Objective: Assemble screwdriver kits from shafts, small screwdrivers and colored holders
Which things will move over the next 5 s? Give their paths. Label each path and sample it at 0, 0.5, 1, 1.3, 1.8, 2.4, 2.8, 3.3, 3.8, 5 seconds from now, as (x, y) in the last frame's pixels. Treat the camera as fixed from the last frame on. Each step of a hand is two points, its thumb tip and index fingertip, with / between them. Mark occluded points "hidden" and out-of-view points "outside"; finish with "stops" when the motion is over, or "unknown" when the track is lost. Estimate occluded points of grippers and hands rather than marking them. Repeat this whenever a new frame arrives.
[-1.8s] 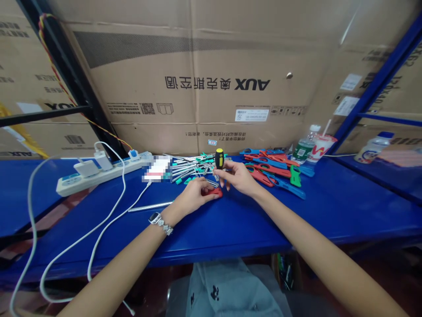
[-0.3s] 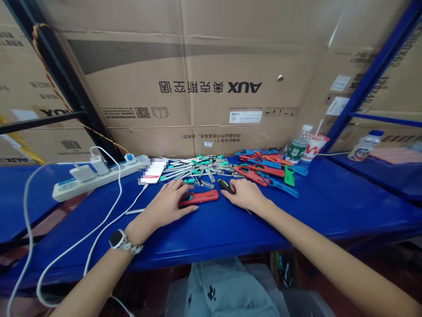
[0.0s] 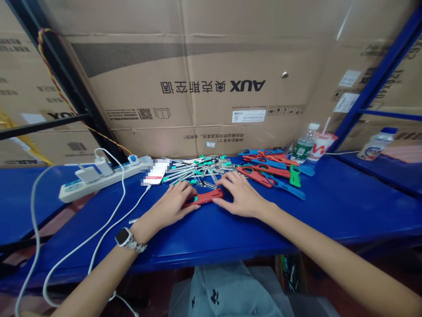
assembled red lighter with metal shaft: (204, 198) (212, 168) (223, 146) (221, 146) (215, 154) (218, 153) (223, 151) (216, 158) stops
small green plastic trigger: hidden hidden hidden hidden hidden hidden hidden (208, 159) (203, 198) (207, 197)
left hand: (200, 205)/(197, 198) (191, 169)/(193, 161) (206, 153)/(206, 156) (217, 158)/(212, 157) (220, 164)/(215, 164) (226, 162)/(226, 163) (224, 160)/(224, 159) (212, 159)/(215, 159) (205, 199)/(208, 196) (206, 175)/(209, 173)
right hand: (214, 199)/(216, 188) (223, 172)/(219, 166) (233, 148)/(230, 144) (229, 148)/(226, 143) (220, 154)/(220, 151) (223, 154)/(224, 151) (227, 153)/(228, 150) (220, 160)/(221, 157) (220, 160)/(220, 158) (239, 178)/(234, 177)

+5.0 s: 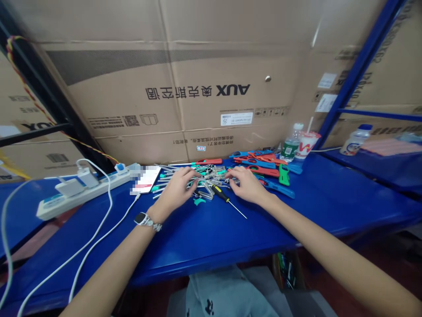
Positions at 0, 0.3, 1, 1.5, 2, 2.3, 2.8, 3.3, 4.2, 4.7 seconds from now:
red plastic casing half: hidden (250, 180) (250, 180) (253, 178) (250, 175) (249, 173) (219, 188) (200, 211) (195, 211) (207, 212)
red plastic casing half: hidden (249, 176) (249, 176) (253, 175) (251, 173) (251, 169) (221, 184) (196, 208) (189, 188) (209, 177)
left hand: (197, 180)/(201, 178) (239, 180)/(241, 178) (240, 179)/(248, 166) (245, 177)/(249, 173) (243, 177)/(245, 170) (243, 174)/(246, 169) (221, 194)/(222, 186) (199, 216)/(201, 205) (183, 197)/(183, 184) (198, 221)/(199, 210)
right hand: (231, 180)/(226, 181) (265, 185)/(261, 176) (265, 175)/(258, 167) (264, 177)/(257, 168) (266, 173)/(260, 169) (268, 172)/(261, 169) (226, 192)/(220, 183) (210, 207)/(207, 206) (210, 214)/(212, 210) (227, 176)/(229, 180)

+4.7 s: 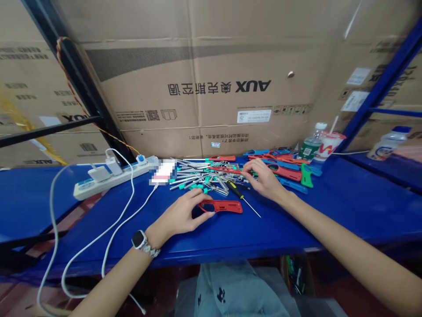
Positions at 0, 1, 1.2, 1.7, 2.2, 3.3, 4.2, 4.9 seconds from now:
metal shaft with wires: hidden (200, 162) (203, 161) (207, 157) (200, 161) (197, 191) hidden hidden
left hand: (213, 213)/(214, 203) (199, 171)/(201, 171) (203, 163)/(204, 164) (212, 157)/(212, 157) (205, 160)/(205, 160) (204, 198)/(202, 197) (214, 210)/(210, 213) (215, 210)/(209, 212)
right hand: (243, 172)/(244, 177) (222, 177)/(224, 178) (224, 173)/(226, 175) (222, 169)/(225, 163) (214, 179)/(217, 166) (221, 203)/(220, 200) (221, 208)/(222, 211) (223, 208)/(221, 209)

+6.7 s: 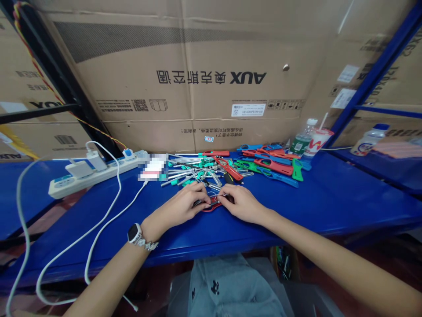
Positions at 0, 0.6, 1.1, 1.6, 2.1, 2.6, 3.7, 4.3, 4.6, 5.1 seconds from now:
left hand: (210, 204)/(211, 208) (210, 204)/(211, 208) (211, 204)/(211, 208) (209, 205)/(210, 209) (211, 205)/(211, 209) (211, 204)/(212, 206) (219, 193)/(216, 194) (218, 200)/(217, 198) (216, 210)/(215, 201) (217, 207)/(216, 199)
right hand: (219, 198)/(219, 202) (219, 197)/(220, 201) (218, 197)/(220, 202) (218, 198)/(222, 203) (220, 198)/(220, 201) (221, 195)/(220, 196) (224, 195)/(217, 188) (225, 197)/(218, 195) (226, 201)/(218, 198) (225, 201)/(216, 199)

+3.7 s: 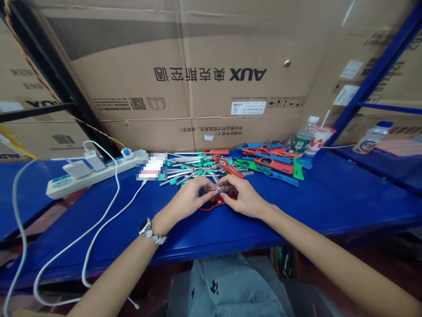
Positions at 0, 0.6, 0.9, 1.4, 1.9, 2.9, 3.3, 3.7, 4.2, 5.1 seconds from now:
red plastic casing half: (216, 202) (218, 202) (218, 203) (217, 202) (217, 201) (216, 201) (211, 199) (211, 198) (211, 197) (207, 201)
metal shaft with wires: hidden hidden hidden hidden hidden hidden hidden (165, 222) (161, 214) (154, 200)
left hand: (218, 192)/(215, 194) (218, 200)/(216, 197) (215, 209)/(215, 200) (217, 207)/(215, 199) (217, 206)/(215, 196) (216, 207)/(216, 198) (202, 203)/(205, 195) (202, 195)/(207, 195) (201, 190)/(206, 196) (199, 199)/(203, 201)
right hand: (223, 194)/(217, 187) (224, 197)/(217, 195) (226, 200)/(218, 198) (225, 201)/(216, 199) (225, 200)/(216, 196) (225, 205)/(218, 198) (226, 201)/(218, 193) (224, 201)/(217, 194) (225, 200)/(218, 194) (210, 196)/(208, 198)

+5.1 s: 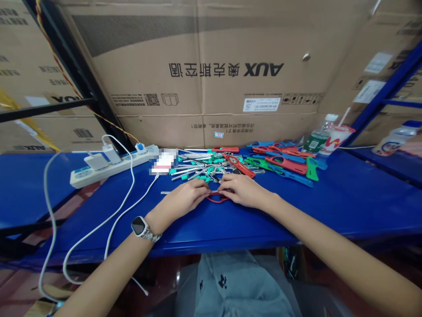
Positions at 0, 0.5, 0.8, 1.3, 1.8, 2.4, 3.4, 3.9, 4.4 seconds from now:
left hand: (210, 194)/(213, 196) (209, 192)/(209, 194) (208, 192)/(209, 197) (204, 198)/(214, 197) (213, 200)/(212, 196) stops
right hand: (221, 192)/(219, 194) (220, 193)/(220, 194) (221, 193)/(219, 196) (222, 194)/(220, 197) (223, 197)/(220, 195) (222, 204)/(221, 195) (223, 200)/(216, 195) (224, 189)/(223, 192) (224, 189)/(222, 192)

